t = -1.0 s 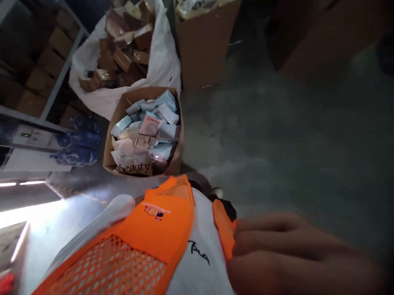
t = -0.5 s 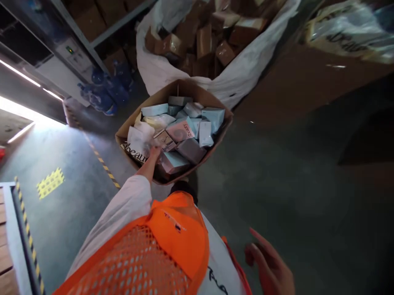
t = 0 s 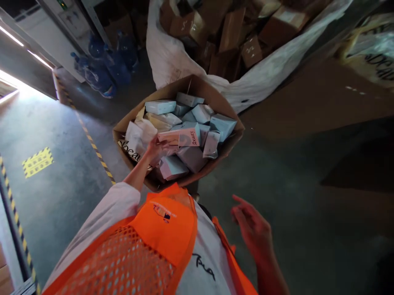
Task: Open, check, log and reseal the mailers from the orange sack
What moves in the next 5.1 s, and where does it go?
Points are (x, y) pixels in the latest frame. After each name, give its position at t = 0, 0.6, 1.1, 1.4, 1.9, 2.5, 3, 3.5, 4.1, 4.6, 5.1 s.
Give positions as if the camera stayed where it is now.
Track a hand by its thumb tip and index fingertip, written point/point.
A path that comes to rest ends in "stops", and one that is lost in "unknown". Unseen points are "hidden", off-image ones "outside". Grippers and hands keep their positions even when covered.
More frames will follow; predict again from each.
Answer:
pink printed package with handwriting: hidden (207, 177) (223, 194) (226, 192) (226, 190) (245, 193) (236, 186) (231, 187) (230, 181) (228, 181) (225, 177)
beige fabric item: hidden hidden hidden hidden hidden (291, 186) (309, 183) (322, 183) (290, 185) (290, 186) (297, 187)
right hand: (234, 207)/(231, 197) (235, 186)/(220, 171) (262, 218)/(254, 210) (264, 223)/(246, 212) (261, 206)/(249, 201) (313, 194)/(300, 197) (377, 204)/(370, 206) outside (297, 230)/(334, 239) (292, 230)/(328, 238) (325, 188)/(320, 184)

